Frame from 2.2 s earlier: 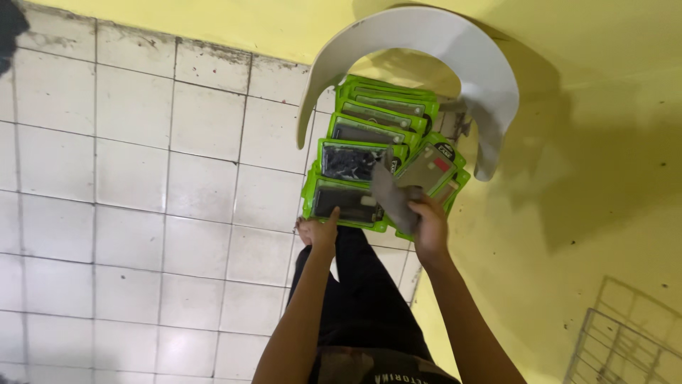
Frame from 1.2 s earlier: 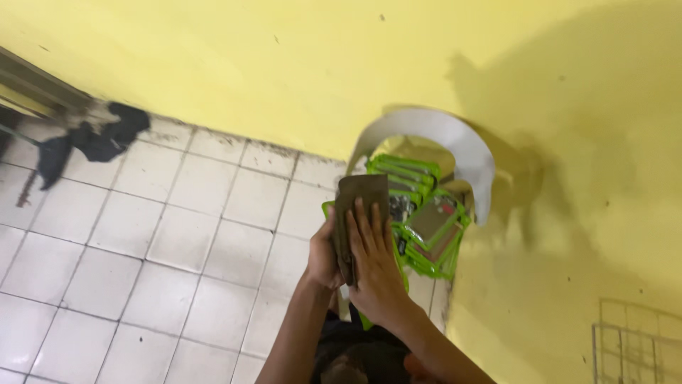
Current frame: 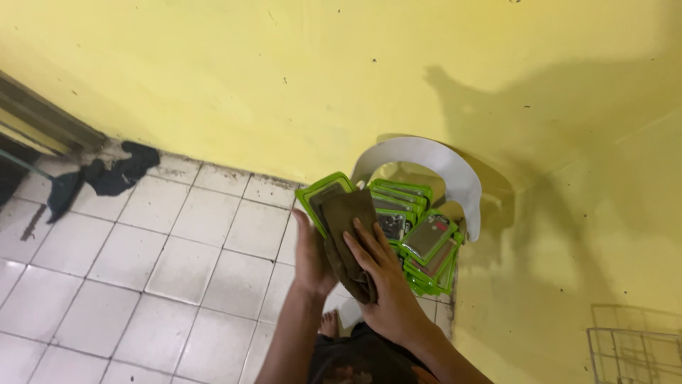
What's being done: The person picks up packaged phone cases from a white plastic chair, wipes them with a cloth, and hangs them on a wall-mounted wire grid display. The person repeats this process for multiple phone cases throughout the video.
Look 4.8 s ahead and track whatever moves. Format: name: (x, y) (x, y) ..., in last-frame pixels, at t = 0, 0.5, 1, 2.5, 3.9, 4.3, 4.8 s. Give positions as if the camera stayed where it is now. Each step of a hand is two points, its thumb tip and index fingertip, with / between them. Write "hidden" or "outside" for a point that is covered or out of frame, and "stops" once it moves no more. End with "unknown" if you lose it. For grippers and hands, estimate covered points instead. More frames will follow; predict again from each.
grey-brown wiping cloth: (352, 237) (360, 202) (378, 202) (461, 182) (400, 204) (419, 199) (470, 192)
black phone case in green packaging: (341, 226) (355, 254) (366, 259) (422, 255) (371, 230) (402, 233) (392, 206)
left hand: (292, 212)/(339, 192) (321, 229)/(354, 210) (339, 225)/(371, 211) (403, 212)/(431, 211) (367, 207)/(380, 205) (402, 224)/(412, 192) (390, 199)/(400, 206)
right hand: (354, 289)/(346, 233) (335, 265)/(352, 207) (339, 275)/(367, 207) (432, 219)/(438, 184) (404, 231)/(405, 220) (421, 225)/(405, 216) (484, 212)/(464, 194)

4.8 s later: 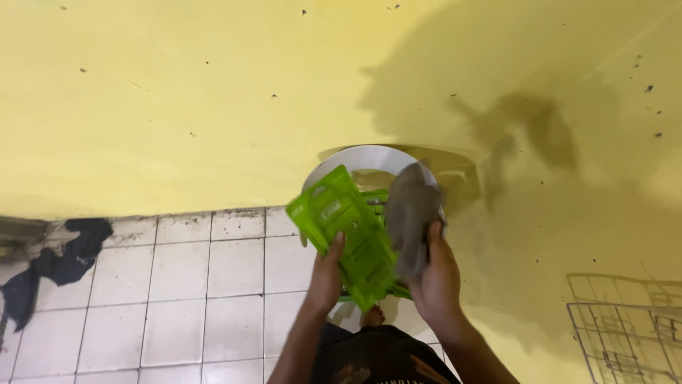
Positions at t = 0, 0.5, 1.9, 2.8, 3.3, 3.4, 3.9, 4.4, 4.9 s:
grey-brown wiping cloth: (411, 217) (336, 251) (369, 256) stops
black phone case in green packaging: (346, 237) (340, 235) (259, 311) (19, 342) outside outside hidden hidden hidden
left hand: (341, 234)/(356, 230) (305, 227)/(345, 210) (236, 310)/(267, 297) (49, 362)/(24, 359) outside outside unknown
right hand: (434, 225)/(410, 207) (353, 292)/(340, 259) (297, 279)/(301, 272) (48, 322)/(35, 316) outside outside outside unknown

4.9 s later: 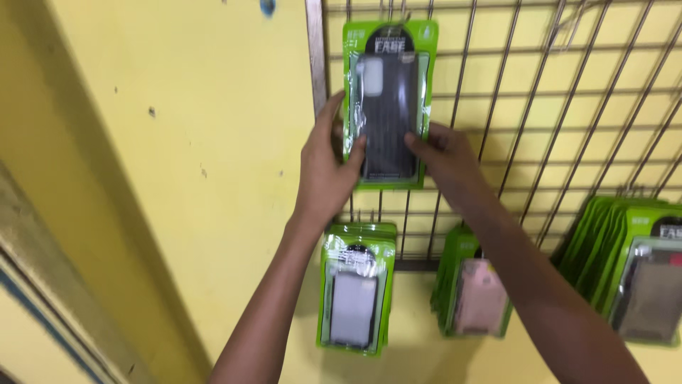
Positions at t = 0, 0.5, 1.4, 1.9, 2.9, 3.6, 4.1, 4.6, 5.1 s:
black phone case in green packaging: (388, 105) (362, 135) hidden hidden hidden hidden hidden hidden hidden
left hand: (364, 143)/(340, 91) (370, 267)/(357, 225) outside outside outside outside outside outside outside
right hand: (408, 144)/(400, 138) (479, 277)/(479, 251) outside outside outside outside outside outside outside

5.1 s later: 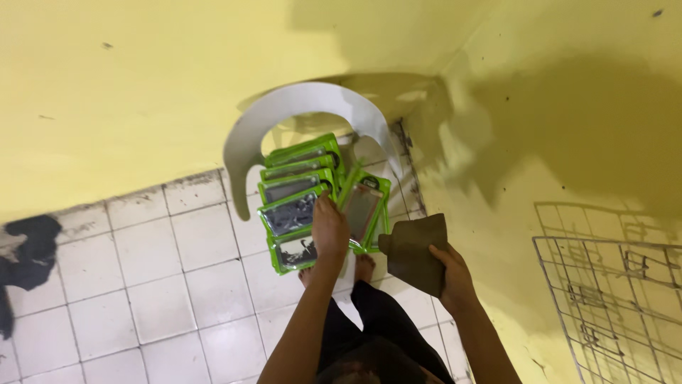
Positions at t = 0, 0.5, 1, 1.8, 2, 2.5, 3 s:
grey-brown wiping cloth: (416, 252) (316, 240) (299, 228) (310, 253) (295, 278) (190, 270) (223, 285)
grey phone case with red sticker in green packaging: (347, 190) (306, 242) (305, 250) (266, 228) (198, 223) (224, 223) (236, 235)
left hand: (333, 206)/(327, 191) (292, 293)/(288, 234) (250, 263)/(298, 246) (218, 265)/(182, 224) (160, 264)/(124, 236) (186, 273)/(210, 239) (196, 277)/(215, 244)
right hand: (435, 246)/(425, 238) (334, 275)/(333, 254) (300, 265)/(289, 216) (277, 291)/(281, 264) (301, 294)/(293, 269) (197, 311)/(147, 275) (228, 326)/(194, 293)

